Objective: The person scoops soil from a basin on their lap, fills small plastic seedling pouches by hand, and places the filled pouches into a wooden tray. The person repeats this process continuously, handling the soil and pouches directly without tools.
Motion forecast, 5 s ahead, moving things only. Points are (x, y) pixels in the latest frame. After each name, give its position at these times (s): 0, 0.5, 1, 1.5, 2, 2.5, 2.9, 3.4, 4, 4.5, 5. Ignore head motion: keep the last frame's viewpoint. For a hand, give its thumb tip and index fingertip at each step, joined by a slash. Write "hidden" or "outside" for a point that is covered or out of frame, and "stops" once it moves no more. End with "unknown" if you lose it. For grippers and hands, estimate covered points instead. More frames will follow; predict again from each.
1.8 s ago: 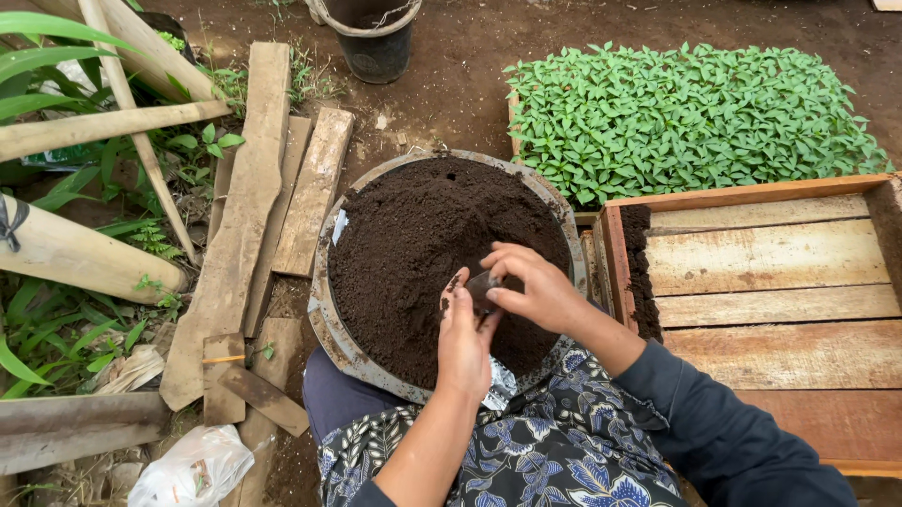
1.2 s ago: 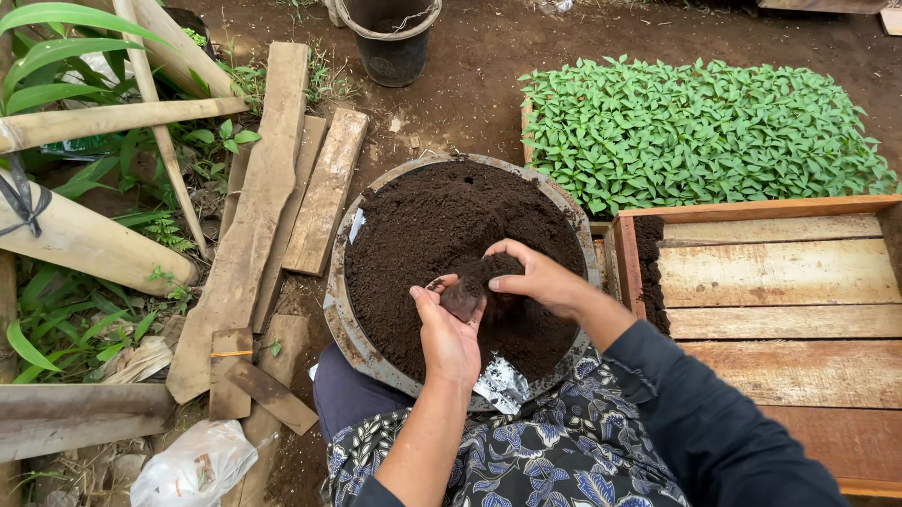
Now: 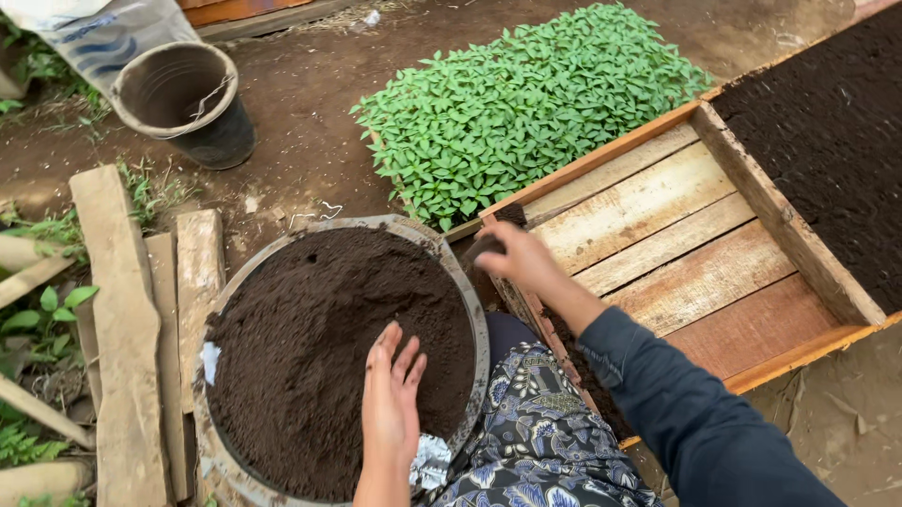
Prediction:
small plastic seedling pouch: hidden hidden (375, 460) (390, 394) (377, 409) (372, 406) (386, 432) (373, 424) (360, 409) (394, 390) (375, 360)
right hand: (484, 264)/(479, 243) (531, 233)/(534, 218) (515, 239)/(530, 216) (430, 302)/(415, 276) (385, 396)/(376, 409) (379, 404)/(370, 376) (383, 399)/(392, 416) (375, 402)/(382, 404) (378, 309)/(365, 309) (357, 284)/(348, 298) (394, 358)/(396, 349)

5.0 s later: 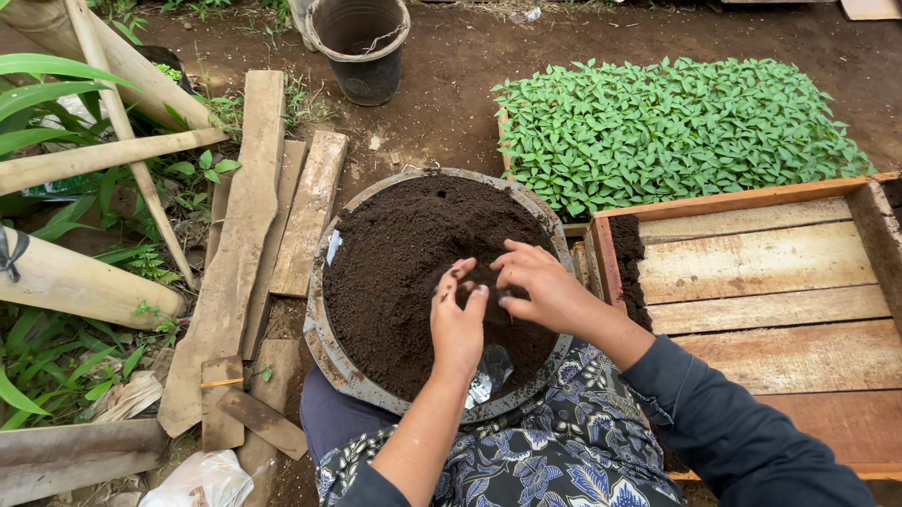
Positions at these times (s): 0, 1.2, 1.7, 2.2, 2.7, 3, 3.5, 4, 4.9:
small plastic seedling pouch: (486, 296) (450, 295) (504, 269) (662, 263) (629, 272) hidden hidden hidden hidden
small plastic seedling pouch: hidden hidden hidden (510, 365) (548, 296) (539, 296) (492, 302) (490, 343) (459, 313)
left hand: (481, 291)/(471, 263) (392, 293)/(438, 272) (449, 259)/(488, 237) (500, 353)/(524, 320) (531, 304)/(534, 301) (530, 311)/(533, 299) (487, 317)/(488, 307) (496, 323)/(476, 326) (437, 318)/(441, 312)
right hand: (501, 302)/(505, 295) (464, 277)/(461, 273) (491, 282)/(491, 249) (653, 265)/(668, 255) (631, 273)/(643, 260) (628, 262)/(651, 239) (501, 306)/(495, 307) (485, 315)/(487, 326) (495, 237)/(497, 223)

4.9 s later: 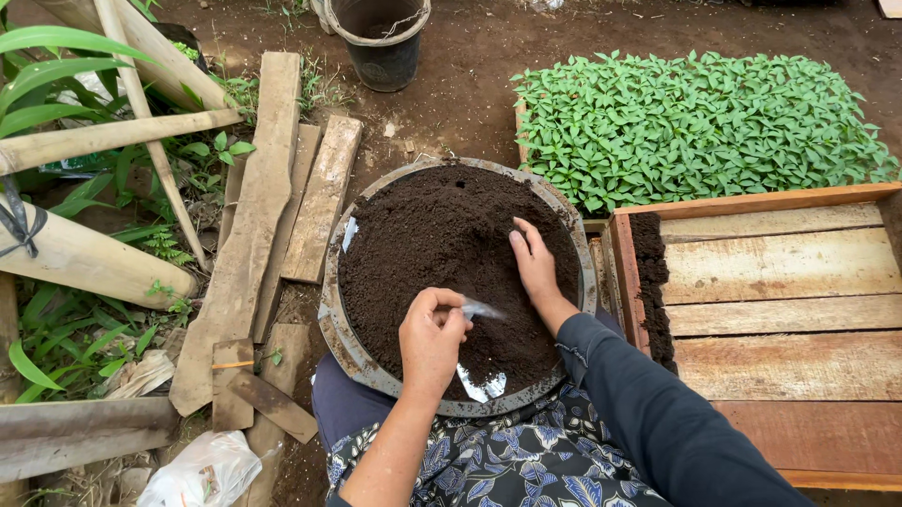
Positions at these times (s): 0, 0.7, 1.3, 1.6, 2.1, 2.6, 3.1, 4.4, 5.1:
small plastic seedling pouch: (479, 310) (512, 312) (504, 296) (456, 304) (458, 298) (483, 289) (680, 271) hidden hidden
stack of flat plastic pouches: (482, 384) (482, 384) (482, 384) (482, 384) (482, 384) (482, 384) (482, 384) (482, 384) (473, 339)
left hand: (456, 314)/(461, 308) (521, 309)/(509, 318) (481, 287)/(491, 272) (419, 293)/(439, 285) (411, 289)/(449, 278) (429, 286)/(469, 265) (513, 292)/(522, 280) (452, 373)/(452, 357) (476, 356)/(464, 337)
right hand: (513, 232)/(515, 218) (517, 229)/(500, 238) (504, 301)/(509, 290) (521, 310)/(520, 255) (487, 293)/(470, 270) (498, 293)/(493, 259) (671, 279)/(678, 260) (517, 352)/(506, 347) (497, 335)/(494, 337)

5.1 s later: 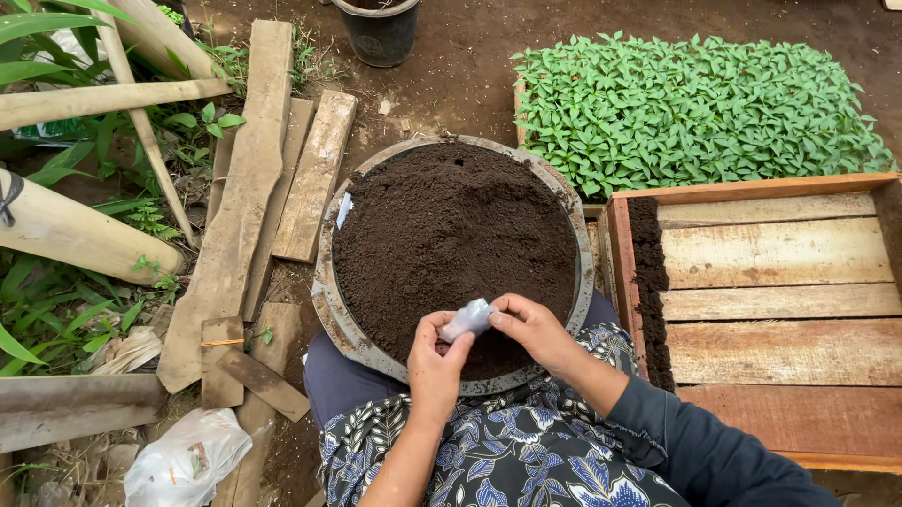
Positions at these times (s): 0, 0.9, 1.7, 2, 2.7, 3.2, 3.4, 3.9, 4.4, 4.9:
small plastic seedling pouch: hidden (480, 302) (483, 292) (467, 279) (509, 285) (532, 262) (512, 263) (449, 276) (471, 269) (520, 243)
stack of flat plastic pouches: (467, 321) (483, 342) stops
left hand: (469, 338)/(457, 319) (479, 302)/(469, 283) (467, 276)/(477, 290) (457, 282)/(454, 280) (519, 289)/(508, 296) (510, 276)/(517, 261) (486, 260)/(489, 238) (400, 267)/(435, 256) (415, 265)/(457, 247) (462, 235)/(498, 215)
right hand: (490, 317)/(488, 320) (497, 300)/(498, 314) (495, 297)/(502, 293) (509, 218)/(515, 199) (518, 191)/(499, 205) (535, 263)/(538, 253) (503, 271)/(509, 258) (488, 270)/(480, 243) (486, 252)/(478, 245) (507, 254)/(502, 224)

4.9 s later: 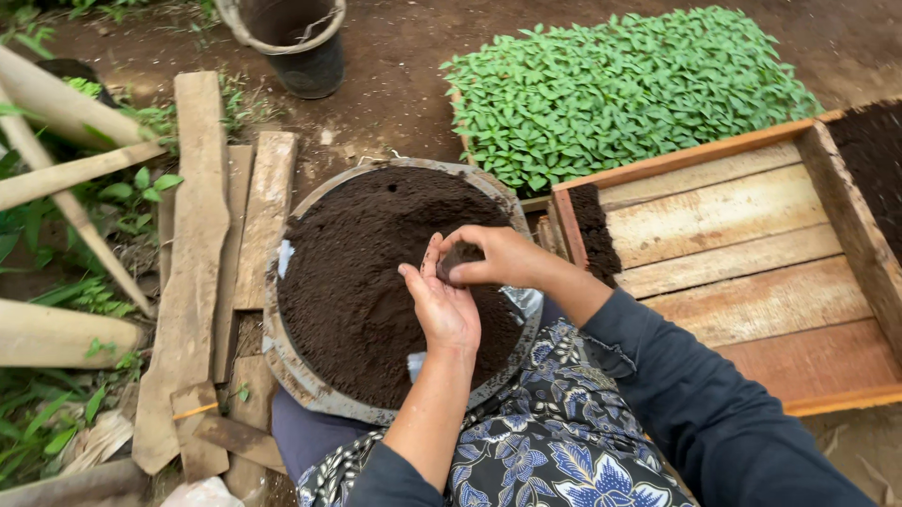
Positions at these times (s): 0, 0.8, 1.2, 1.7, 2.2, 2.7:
small plastic seedling pouch: (459, 262) (615, 290) hidden hidden hidden hidden
small plastic seedling pouch: (520, 300) (546, 274) (549, 275) (500, 302) (462, 335) (426, 306)
left hand: (399, 265)/(436, 237) (523, 278)/(520, 275) (524, 285)/(519, 272) (478, 300)/(479, 297) (488, 323)/(451, 312) (413, 303)/(418, 307)
right hand: (446, 277)/(438, 247) (615, 289)/(619, 271) (617, 281)/(633, 254) (498, 282)/(490, 290) (468, 309)/(468, 319) (460, 302)/(456, 289)

